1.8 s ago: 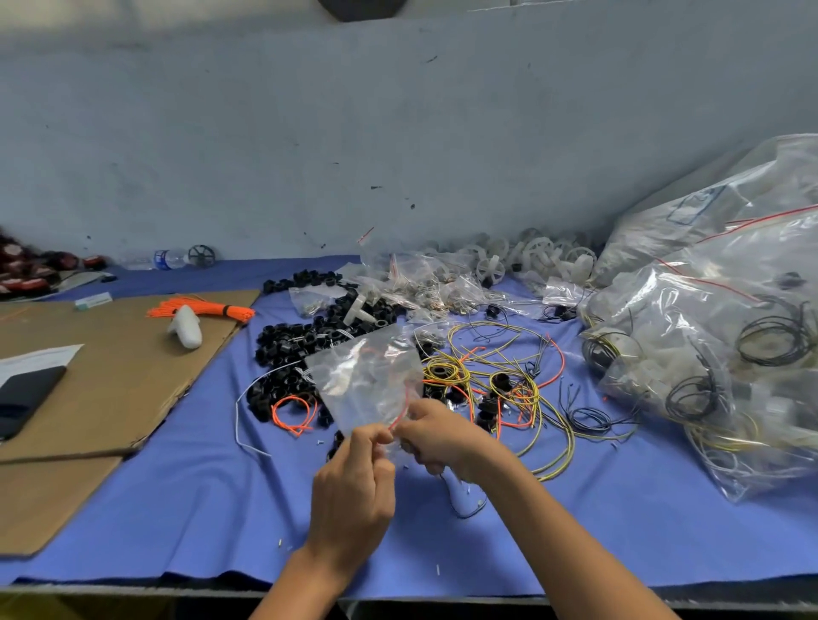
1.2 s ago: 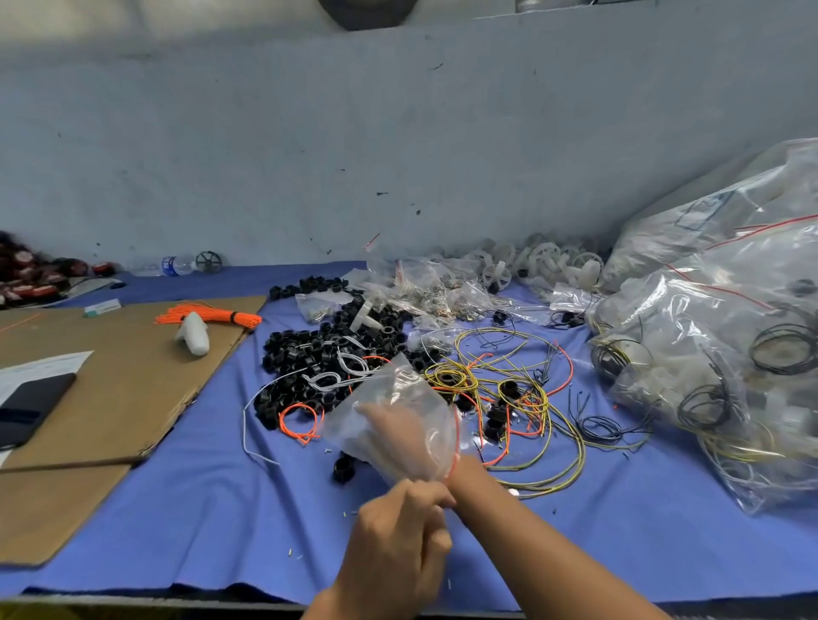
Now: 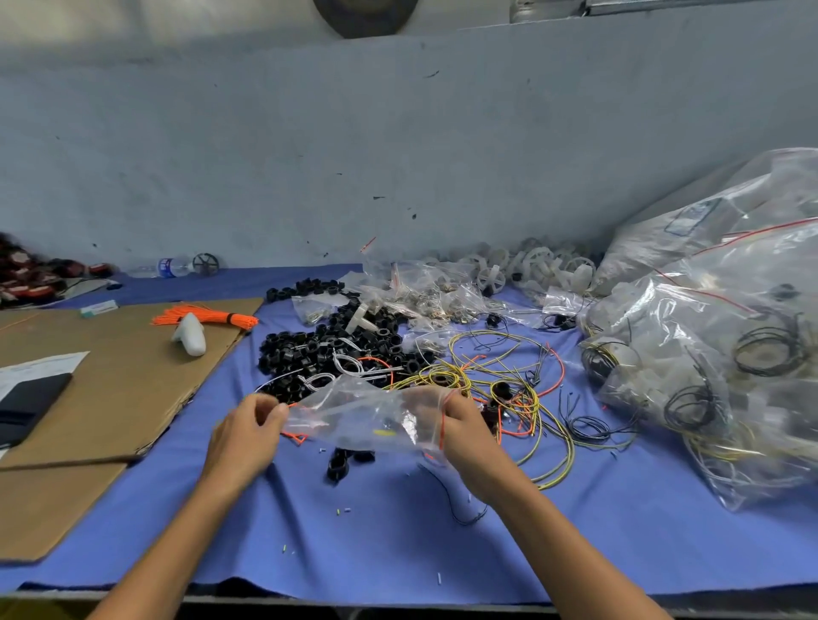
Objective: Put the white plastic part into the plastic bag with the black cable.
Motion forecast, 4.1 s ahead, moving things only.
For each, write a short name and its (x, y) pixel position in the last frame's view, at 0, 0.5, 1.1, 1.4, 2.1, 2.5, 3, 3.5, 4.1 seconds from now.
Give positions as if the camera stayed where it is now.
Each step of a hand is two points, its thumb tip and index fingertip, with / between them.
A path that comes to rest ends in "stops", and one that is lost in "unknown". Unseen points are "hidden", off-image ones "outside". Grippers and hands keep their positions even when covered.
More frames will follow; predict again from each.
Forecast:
clear zip bag with red seal: (368, 415) (336, 411) (421, 405) (425, 410) (422, 422) (423, 424) (427, 426) (420, 414) (426, 419)
coiled black cable: (589, 428) (589, 428) (589, 428) (589, 428) (584, 430) (603, 419) (487, 495) (407, 440) (418, 412)
left hand: (282, 408)/(280, 412) (404, 482)/(401, 422) (392, 486)/(398, 468) (400, 475)/(415, 451) (385, 466)/(384, 444) (387, 464)/(384, 446) (390, 467)/(396, 453) (392, 471)/(399, 456) (397, 476)/(406, 460)
right hand: (415, 416)/(399, 402) (378, 440)/(362, 429) (432, 378)/(406, 376) (411, 475)/(401, 483) (591, 449)/(587, 427) (619, 421)/(619, 419) (507, 470)/(493, 478) (408, 459)/(397, 458) (435, 523)/(417, 520)

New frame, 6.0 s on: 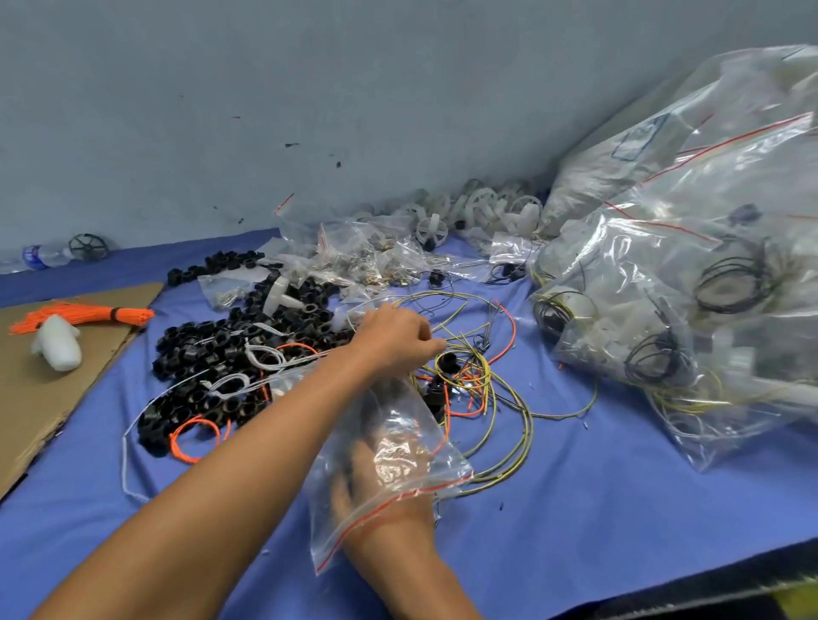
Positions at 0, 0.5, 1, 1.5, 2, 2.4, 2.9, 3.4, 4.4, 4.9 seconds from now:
clear zip bag with red seal: hidden hidden (359, 435) (344, 547) (344, 547) (344, 547) (344, 547) (348, 487) (353, 465) (352, 465)
coiled black cable: hidden hidden (332, 407) (328, 427) (323, 459) (323, 459) (323, 459) (328, 438) (331, 442) hidden
coiled yellow cable: hidden (411, 370) (387, 245) (383, 439) (428, 619) (418, 584) outside outside (407, 591) (346, 463)
left hand: (442, 340)/(419, 354) (410, 359)/(383, 351) (347, 257)/(358, 259) (306, 433)/(321, 445) outside/(364, 577) outside/(344, 616) outside (377, 598)/(388, 583) outside/(347, 531) outside/(347, 535)

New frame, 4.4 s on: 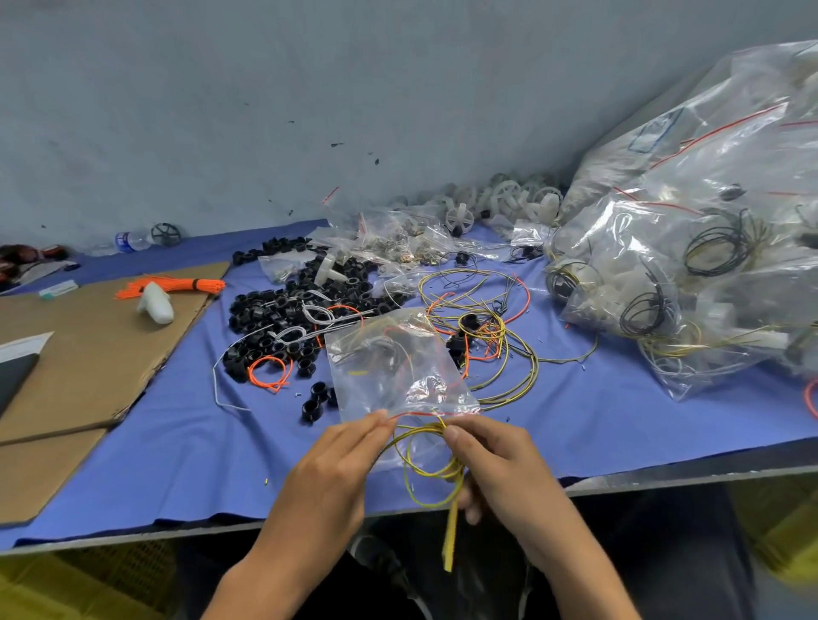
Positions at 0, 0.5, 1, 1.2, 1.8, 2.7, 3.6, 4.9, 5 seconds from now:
clear zip bag with red seal: (394, 375) (392, 378) (381, 340) (390, 352) (390, 352) (386, 353) (378, 362) stops
coiled yellow cable: (432, 465) (385, 389) (380, 349) (378, 333) (378, 333) (380, 332) (375, 340) stops
small black plastic cap: (311, 410) (311, 410) (330, 398) (337, 393) hidden hidden hidden hidden hidden
left hand: (338, 489)/(388, 423) (337, 487)/(389, 417) (342, 431)/(384, 370) (323, 420)/(339, 410) (434, 442)/(453, 422) (398, 389)/(393, 364) (370, 478)/(377, 445) unknown
right hand: (445, 429)/(428, 431) (373, 477)/(365, 447) unknown

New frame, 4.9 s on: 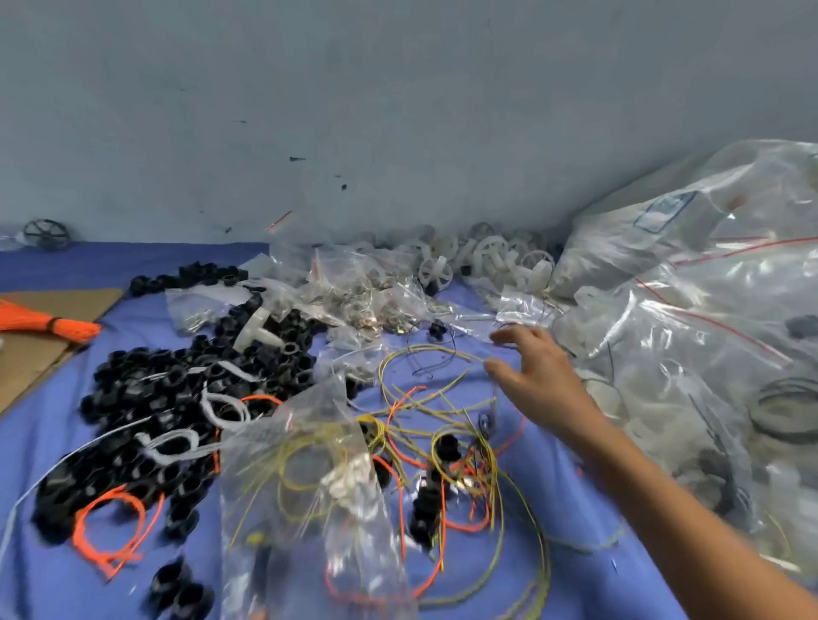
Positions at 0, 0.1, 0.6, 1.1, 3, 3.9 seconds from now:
clear zip bag with red seal: (307, 511) (307, 511) hidden hidden hidden (288, 559)
coiled yellow cable: (307, 476) (307, 476) hidden hidden hidden (270, 554)
white plastic spoked wheel: hidden hidden (491, 256) hidden hidden outside

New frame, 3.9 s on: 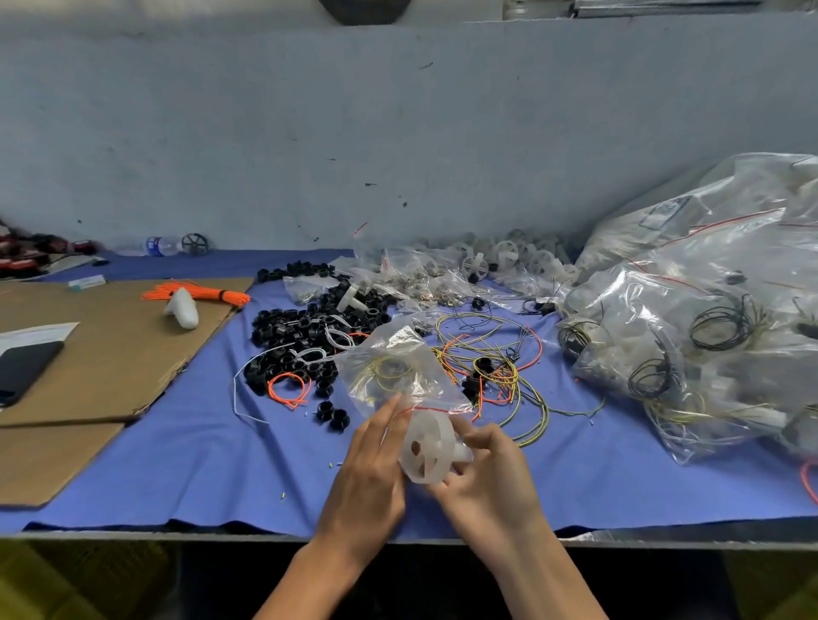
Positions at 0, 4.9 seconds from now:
left hand: (385, 469)/(409, 403) (403, 236)/(404, 249)

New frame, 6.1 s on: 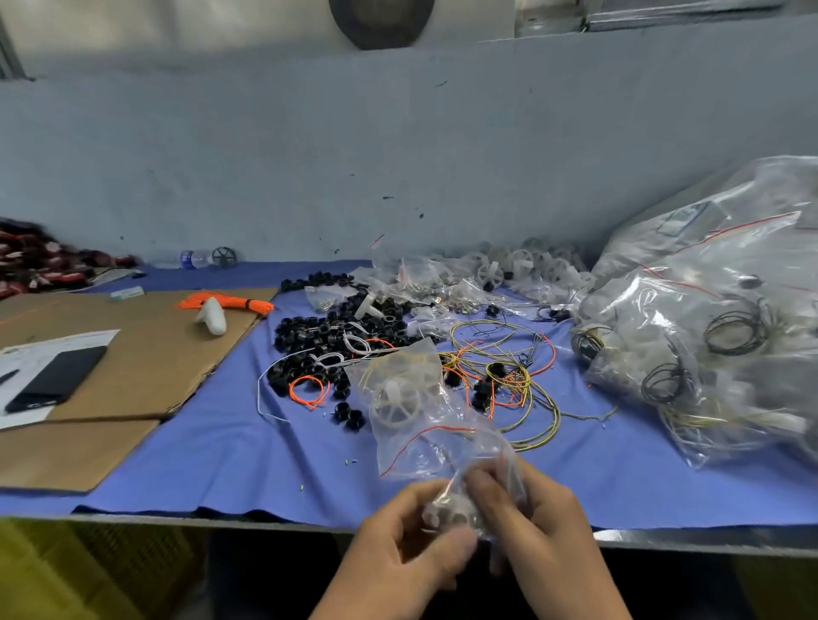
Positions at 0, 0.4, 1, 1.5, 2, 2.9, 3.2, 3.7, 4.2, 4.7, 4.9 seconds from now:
clear zip bag with red seal: (419, 412) (419, 412) (407, 386) hidden hidden hidden (423, 307) (449, 346) (446, 354) (444, 359) (446, 361)
coiled yellow cable: (394, 367) (394, 367) (391, 355) hidden hidden hidden hidden (406, 344) (404, 341) (400, 344) (401, 348)
white plastic spoked wheel: (397, 398) (397, 398) (396, 390) hidden hidden hidden (419, 325) (443, 360) (441, 366) (437, 371) (439, 372)
small bag of metal parts: (468, 501) (467, 516) (434, 420) hidden hidden hidden hidden hidden hidden hidden hidden
left hand: (480, 531)/(474, 495) (443, 487)/(429, 514) (401, 462)/(428, 419) unknown
right hand: (470, 480)/(463, 481) (460, 509)/(456, 504) (415, 432)/(411, 408) unknown

